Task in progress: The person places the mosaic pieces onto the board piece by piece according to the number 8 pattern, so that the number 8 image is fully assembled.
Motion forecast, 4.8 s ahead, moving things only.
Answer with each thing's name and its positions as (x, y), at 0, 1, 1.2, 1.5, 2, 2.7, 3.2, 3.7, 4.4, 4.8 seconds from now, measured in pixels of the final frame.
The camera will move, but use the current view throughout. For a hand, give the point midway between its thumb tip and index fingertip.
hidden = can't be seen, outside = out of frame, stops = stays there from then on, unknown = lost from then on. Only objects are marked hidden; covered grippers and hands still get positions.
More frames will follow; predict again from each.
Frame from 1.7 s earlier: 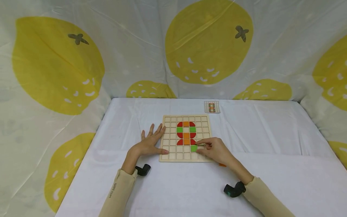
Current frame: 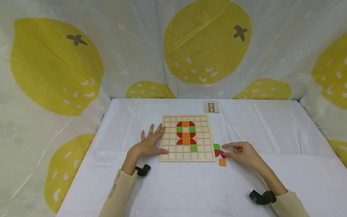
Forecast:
red quarter-circle tile: (223, 154) (226, 148) (226, 148) (226, 147) (226, 143) (222, 142) (223, 142) (221, 140) (197, 154) (195, 155)
right hand: (220, 152) (222, 149) (222, 149) (225, 149) (226, 144) (218, 144) (220, 144) (217, 143) (194, 156) (192, 157)

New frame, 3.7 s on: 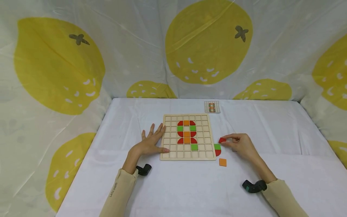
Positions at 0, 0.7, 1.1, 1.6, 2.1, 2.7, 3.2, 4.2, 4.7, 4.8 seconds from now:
red quarter-circle tile: (222, 140) (198, 153) (196, 154) stops
orange square tile: (223, 162) (223, 162) (223, 162) (223, 162) (223, 162) (223, 162) (223, 162) (224, 160) (222, 160) (217, 157)
right hand: (218, 142) (194, 155) (193, 155) (191, 154) (193, 152) (215, 147) (220, 161) (223, 161) (221, 160) (217, 157)

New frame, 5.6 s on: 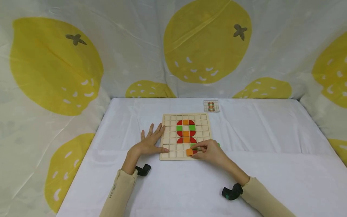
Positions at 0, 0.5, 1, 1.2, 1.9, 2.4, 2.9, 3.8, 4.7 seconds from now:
right hand: (188, 154) (186, 155) (184, 154) (185, 155) (184, 155) (184, 155) (183, 155) (215, 146) (217, 142)

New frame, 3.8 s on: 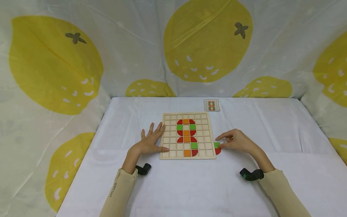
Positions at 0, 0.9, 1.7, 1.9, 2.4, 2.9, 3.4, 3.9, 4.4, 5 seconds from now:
green square tile: (217, 145) (219, 139) (186, 145) (183, 146) stops
right hand: (215, 145) (218, 141) (184, 147) (180, 148) (178, 148) (178, 147) (177, 147) (183, 145) (212, 146) (215, 151)

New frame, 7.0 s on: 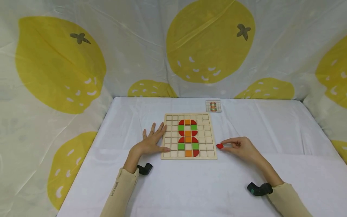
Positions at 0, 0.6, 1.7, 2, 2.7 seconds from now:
red quarter-circle tile: (220, 146) (190, 153) (182, 153) stops
right hand: (218, 148) (187, 156) (179, 155) stops

